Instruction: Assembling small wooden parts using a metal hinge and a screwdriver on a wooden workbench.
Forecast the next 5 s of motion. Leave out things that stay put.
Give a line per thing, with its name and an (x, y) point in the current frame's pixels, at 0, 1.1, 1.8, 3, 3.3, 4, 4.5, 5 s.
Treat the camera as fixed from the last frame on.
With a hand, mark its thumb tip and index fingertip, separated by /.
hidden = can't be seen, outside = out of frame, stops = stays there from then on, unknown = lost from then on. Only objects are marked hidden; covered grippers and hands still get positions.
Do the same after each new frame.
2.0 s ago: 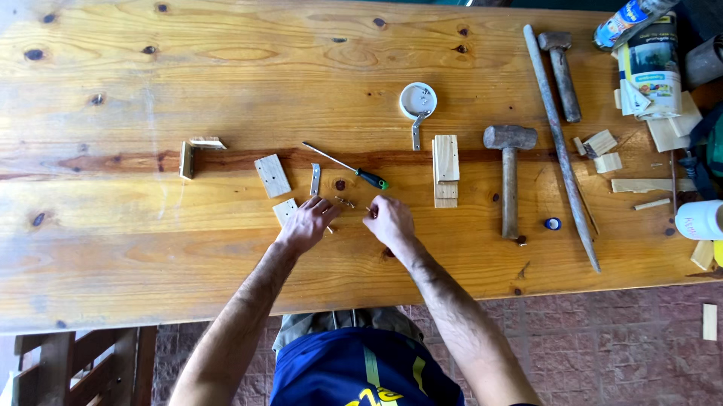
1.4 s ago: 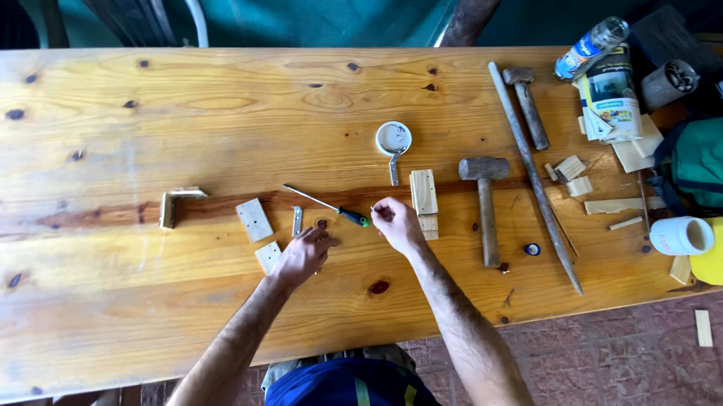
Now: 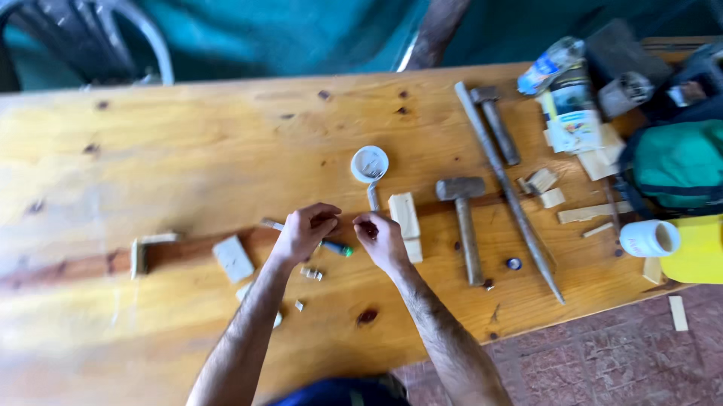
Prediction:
metal angle bracket: (281, 259) (281, 259) (281, 259) (281, 259) (281, 259) (281, 259) (280, 265) (292, 284)
bunch of small screws: (312, 273) (325, 283) (337, 283) (376, 172) stops
left hand: (335, 224)/(340, 215) (304, 288)/(302, 288) (308, 280)/(305, 275) (365, 175)/(368, 168) (353, 168)/(357, 160) (239, 235)/(242, 226) (268, 303)/(236, 288) (278, 309)/(251, 280)
right hand: (356, 226)/(355, 221) (329, 290)/(329, 286) (331, 292)/(331, 286) (375, 173)/(373, 166) (378, 170)/(377, 163) (308, 249)/(308, 245) (281, 253)/(278, 248) (295, 268)/(293, 265)

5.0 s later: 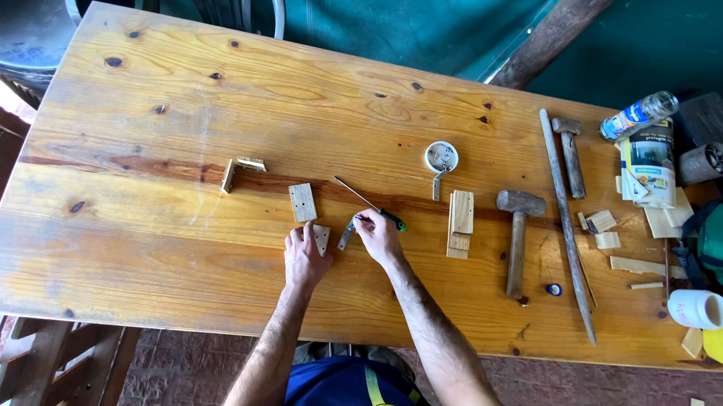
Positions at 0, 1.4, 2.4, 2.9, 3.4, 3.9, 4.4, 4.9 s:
short drilled wooden plate: (303, 202) (303, 202) (303, 202) (303, 202) (310, 191) (303, 203) (340, 204) (362, 210)
longer drilled wooden plate: (320, 241) (320, 241) (320, 241) (320, 241) (320, 241) (316, 248) (350, 224) (374, 222)
metal angle bracket: (347, 235) (441, 189) stops
left hand: (325, 256)/(310, 222) (416, 210)/(417, 198) (432, 207)/(442, 169) (425, 203)/(433, 170) (319, 193)/(308, 178) (311, 220)/(289, 189) (345, 225)/(322, 188) (352, 216)/(355, 211)
right hand: (356, 219)/(354, 217) (449, 180)/(449, 176) (448, 173)/(449, 167) (456, 178)/(461, 171) (343, 255)/(345, 233) (316, 268)/(322, 227) (347, 246)/(363, 190) (366, 247)/(403, 196)

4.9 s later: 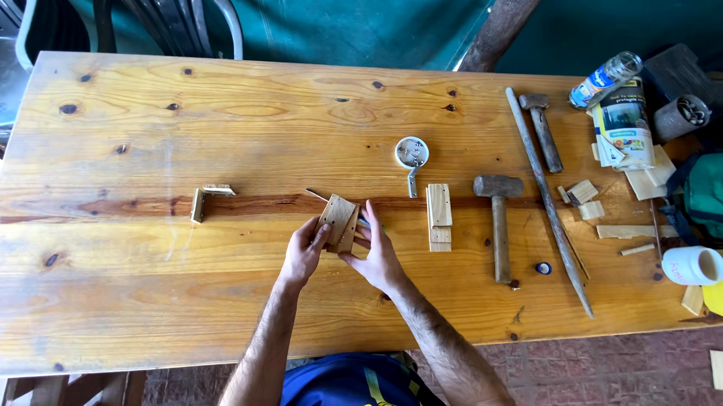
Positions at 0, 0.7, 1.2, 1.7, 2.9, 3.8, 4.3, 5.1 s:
L-shaped wooden assembly with metal hinge: (206, 197) (206, 197) (206, 197) (206, 197) (206, 197) (206, 197) (205, 199) (319, 239)
short drilled wooden plate: (336, 220) (363, 217) (406, 227) (443, 212) (444, 207) stops
longer drilled wooden plate: (347, 231) (387, 225) (404, 243) (441, 223) (440, 218) stops
left hand: (327, 226)/(331, 221) (357, 213)/(349, 196) (407, 215)/(401, 200) (431, 207)/(426, 196) (432, 236)/(435, 206) (305, 223)/(308, 209) (206, 213)/(198, 210) (305, 222)/(310, 214)
right hand: (341, 257)/(370, 201) (397, 232)/(398, 223) (415, 237)/(415, 229) (450, 218)/(455, 213) (451, 209)/(453, 208) (319, 223)/(318, 217) (284, 232)/(285, 223) (315, 233)/(318, 233)

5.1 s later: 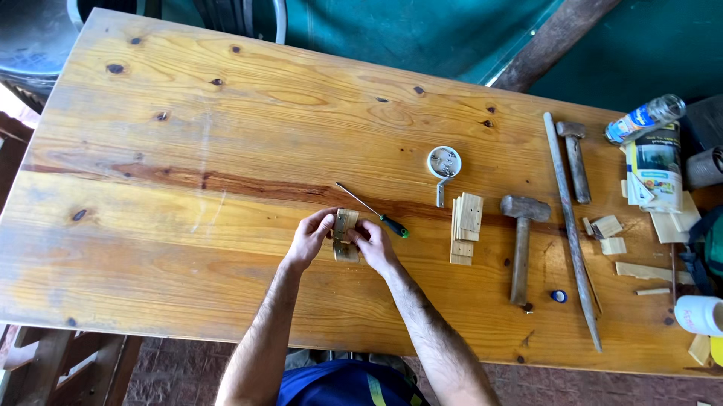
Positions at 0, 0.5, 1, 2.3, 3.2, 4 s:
screwdriver with black and green handle: (375, 212) (375, 212) (378, 223) (354, 253) (348, 242) (350, 243)
L-shaped wooden assembly with metal hinge: (346, 233) (351, 238) (342, 234) (311, 227) stops
left hand: (334, 215)/(340, 207) (345, 226)/(354, 215) (336, 224)/(343, 212) (301, 200)/(326, 210) (301, 199)/(321, 219) (304, 202)/(324, 219)
right hand: (342, 227)/(344, 228) (358, 237)/(370, 232) (385, 241)/(390, 230) (364, 261)/(365, 257) (360, 252)/(359, 248) (359, 252)/(363, 247)

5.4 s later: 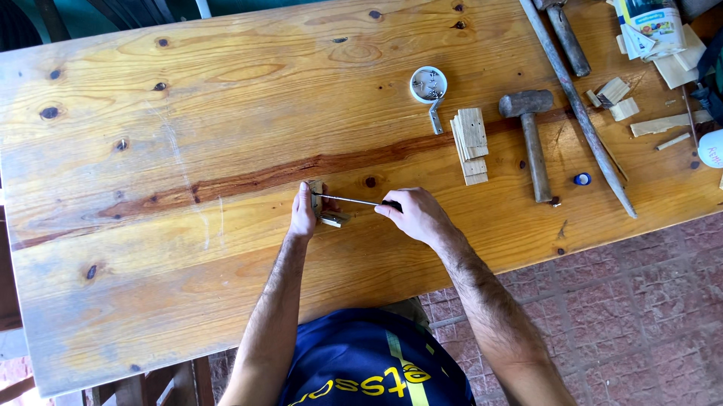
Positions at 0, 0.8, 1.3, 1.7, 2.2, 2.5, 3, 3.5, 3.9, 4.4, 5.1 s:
right hand: (379, 207)/(383, 207) (383, 211)/(388, 198) (380, 208)/(389, 207) (383, 211)/(387, 203) (384, 208)/(388, 202) (385, 209)/(389, 200) (384, 207)/(386, 199) (385, 206)/(398, 203) (382, 204)/(389, 201) (384, 211)/(387, 199) (383, 212)/(391, 204)

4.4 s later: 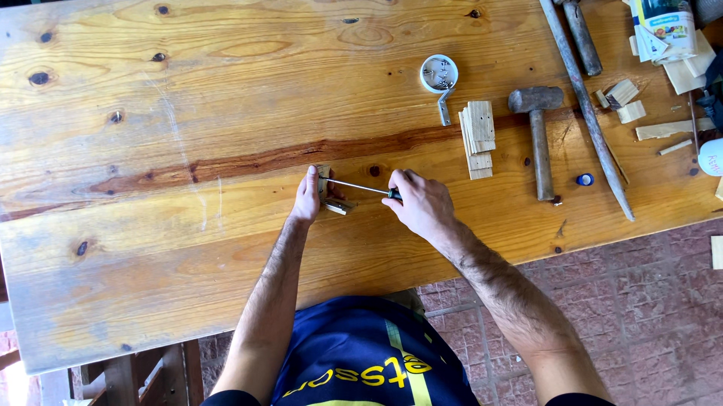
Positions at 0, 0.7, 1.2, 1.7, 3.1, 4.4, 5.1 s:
screwdriver with black and green handle: (371, 189) (370, 191) (372, 192) (371, 191) (371, 191) (361, 167) (351, 160)
left hand: (311, 166)/(336, 178) (310, 166)/(336, 182) (312, 165)/(337, 178) (317, 167)/(338, 179) (311, 164)/(336, 181) (312, 168)/(335, 178) (326, 170)/(335, 171)
right hand: (388, 200)/(392, 188) (387, 202)/(396, 194) (387, 201)/(396, 195) (381, 192)/(396, 196) (386, 197)/(390, 192) (367, 185)/(375, 175) (328, 177)/(331, 183)

